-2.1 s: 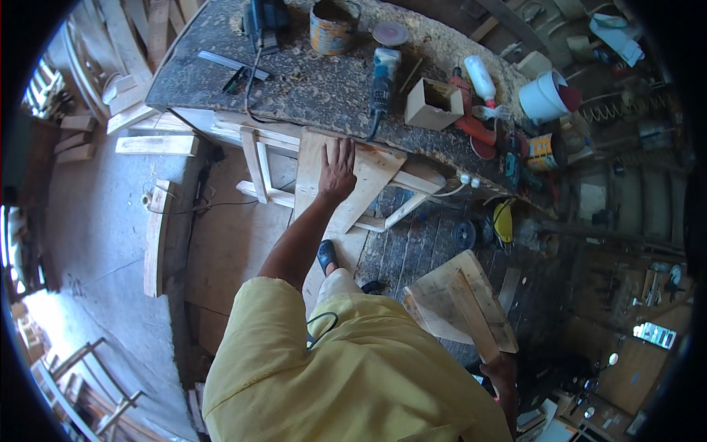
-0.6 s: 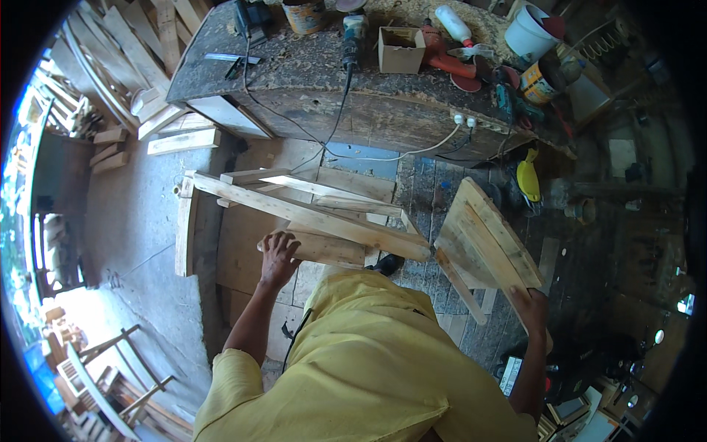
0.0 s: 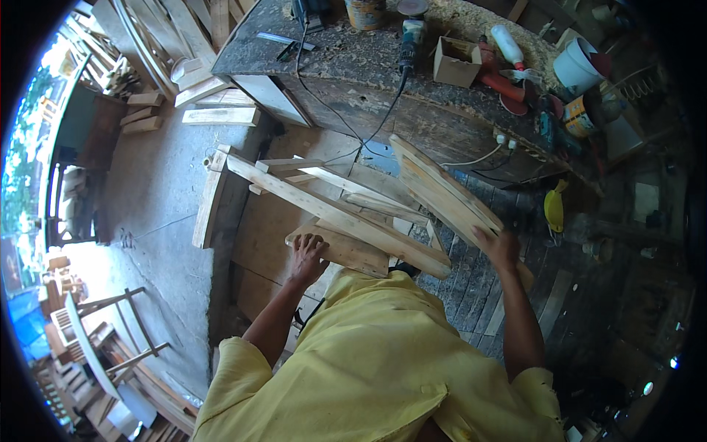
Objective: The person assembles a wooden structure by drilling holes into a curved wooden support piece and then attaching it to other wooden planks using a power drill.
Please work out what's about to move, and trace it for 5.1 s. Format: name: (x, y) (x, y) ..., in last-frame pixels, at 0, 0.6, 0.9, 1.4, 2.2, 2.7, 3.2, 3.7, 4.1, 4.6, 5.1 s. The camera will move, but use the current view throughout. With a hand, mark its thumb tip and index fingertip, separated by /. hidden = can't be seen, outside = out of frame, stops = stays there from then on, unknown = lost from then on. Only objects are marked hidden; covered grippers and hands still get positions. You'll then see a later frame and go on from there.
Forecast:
wooden frame with attached panel: (335, 214) (315, 209) (314, 218) (343, 215) (344, 195) (363, 172) (359, 192) (351, 197) (359, 200) (360, 194) (359, 191)
wooden panel with curved support: (447, 197) (362, 197) (358, 203) (367, 203) (366, 192) (380, 174) (378, 188) (373, 190) (372, 189) stops
left hand: (327, 262)/(328, 246) (310, 219)/(301, 200) (324, 208)/(330, 168) (324, 211)/(337, 203) (340, 186)/(348, 179) (348, 191)/(376, 155) (349, 221)/(367, 186) (322, 184)/(330, 176) (320, 184)/(328, 171) (324, 181)/(331, 168) (326, 178)/(331, 166)
right hand: (474, 231)/(494, 236) (398, 217)/(413, 218) (401, 236)/(405, 236) (421, 270)/(433, 241) (445, 256)/(456, 241) (453, 234)/(464, 218) (451, 251)/(453, 250) (453, 248)/(450, 249) (449, 242)/(454, 247) (450, 241)/(462, 243) (446, 249)/(459, 238)

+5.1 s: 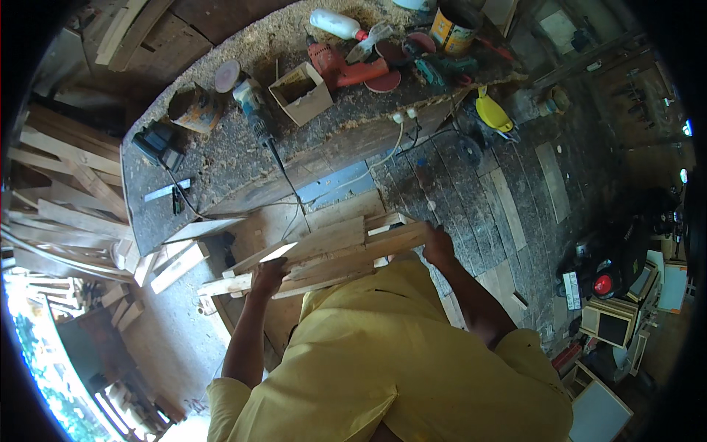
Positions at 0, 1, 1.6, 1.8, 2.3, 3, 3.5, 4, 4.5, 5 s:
left hand: (289, 274)/(285, 260) (291, 267)/(287, 256) (286, 270)/(284, 268) (291, 275)/(286, 265) (393, 252)/(390, 227) (417, 249)/(408, 230) (417, 243)/(413, 226) (416, 245)/(414, 231) stops
right hand: (425, 241)/(428, 224) (424, 227)/(426, 223) (425, 234)/(426, 225) (424, 232)/(425, 223) (427, 229)/(427, 223) (419, 227)/(416, 211) (361, 85)/(337, 52) (332, 70)/(323, 61) (325, 66)/(327, 65) (369, 51)/(367, 44)

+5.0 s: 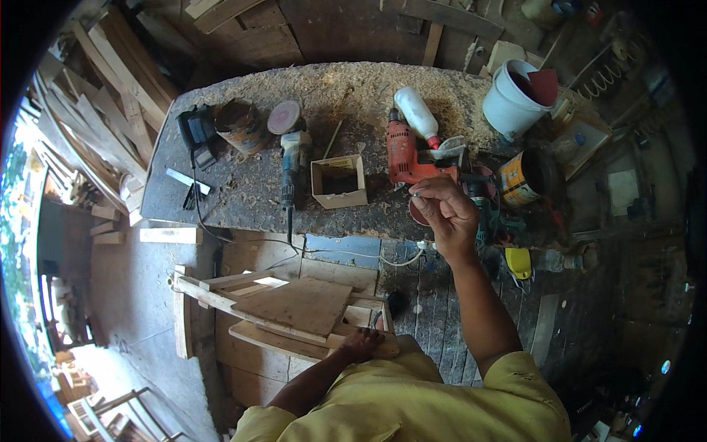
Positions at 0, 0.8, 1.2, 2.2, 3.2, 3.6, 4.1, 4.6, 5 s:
orange electric drill: (405, 158) (405, 158) (405, 158) (405, 158) (405, 158) (400, 154) (433, 140) stops
white glue bottle with red cap: (416, 114) (416, 114) (416, 114) (416, 114) (416, 114) (416, 114) (444, 102) (450, 101) (450, 101)
right hand: (415, 201)/(418, 192) (471, 181)/(476, 172) (470, 137)/(469, 137) (484, 129)/(484, 121) (465, 159)/(471, 155) (407, 165)/(412, 151) (437, 166)/(445, 128) (415, 151)/(432, 126) (349, 192)/(348, 170)

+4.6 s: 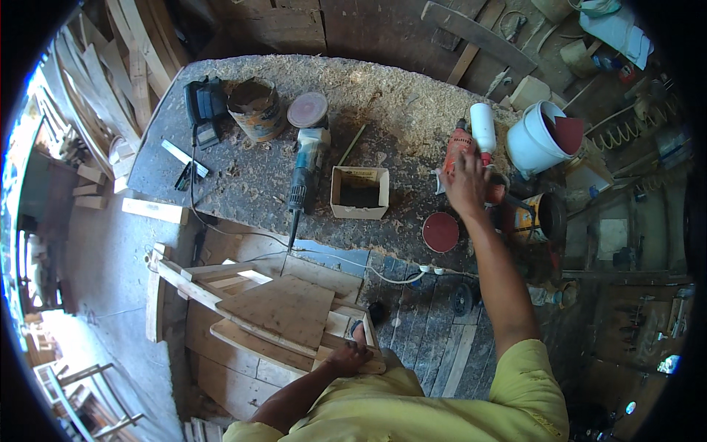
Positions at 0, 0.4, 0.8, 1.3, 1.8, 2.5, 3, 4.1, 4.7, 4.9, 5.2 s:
wooden frame with attached panel: (263, 325) (261, 326) (260, 328) (260, 328) (261, 328) (261, 323) (262, 320) (260, 313) (278, 325) stops
small open cardboard box: (360, 192) (360, 192) (356, 256) (396, 185) (401, 190) stops
angle grinder with sanding disc: (308, 155) (308, 155) (308, 155) (308, 155) (310, 149) (289, 149) stops
left hand: (360, 368)/(367, 354) (361, 366)/(367, 354) (364, 364)/(369, 354) (365, 363)/(370, 352) (364, 367)/(372, 352) (362, 368)/(371, 353) (359, 363)/(369, 348) (371, 360)/(378, 342) (363, 361)/(374, 344) stops
right hand: (440, 172)/(462, 151) (374, 206)/(376, 182) (380, 279)/(380, 274) (405, 213)/(406, 208) (279, 196)/(323, 170) (395, 164)/(396, 164) (390, 192)/(391, 192) (408, 184)/(398, 181) (404, 361)/(404, 358) (394, 367)/(395, 363) (387, 368)/(389, 364)

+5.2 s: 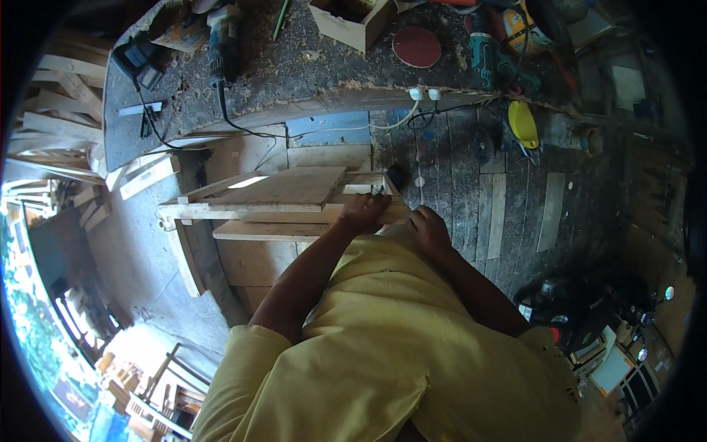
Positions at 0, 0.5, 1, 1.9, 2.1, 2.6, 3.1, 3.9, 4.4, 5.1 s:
wooden frame with attached panel: (284, 212) (283, 213) (288, 211) (313, 216) (312, 217) (310, 217) (306, 212) (302, 210) (299, 212) (296, 211)
wooden panel with curved support: (287, 189) (284, 191) (290, 189) (312, 187) (311, 188) (308, 187) (304, 182) (298, 182) stops
right hand: (409, 222)/(410, 217) (405, 224)/(408, 217) (404, 227)/(409, 211) (396, 223)/(398, 226) (395, 224)/(397, 226) (396, 225)/(399, 226) (396, 224)/(402, 224) (400, 229)/(404, 219) (398, 229)/(405, 216) (394, 229)/(402, 212)

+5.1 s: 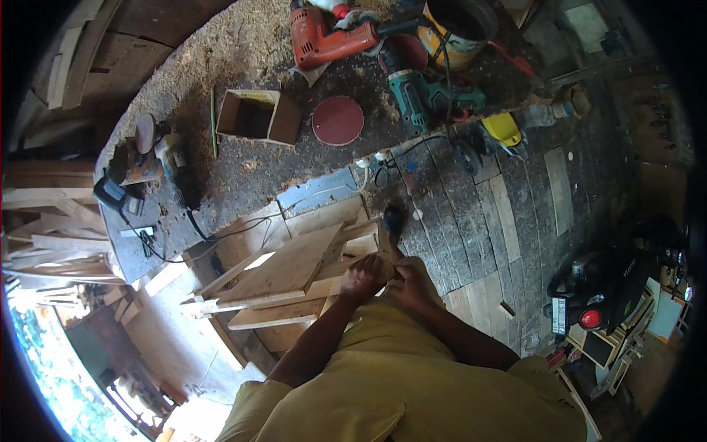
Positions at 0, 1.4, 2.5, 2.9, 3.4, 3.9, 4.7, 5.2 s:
teal cordless drill: (421, 97) (415, 97) (459, 298) (446, 324) (445, 320) (436, 324) (418, 325) (417, 325)
right hand: (388, 287)/(392, 268) (451, 108)/(427, 68) (454, 321)/(455, 301) (446, 337)/(447, 323) (444, 334)/(447, 318) (436, 334)/(441, 316) (435, 341)/(438, 319) (434, 339)/(437, 317)

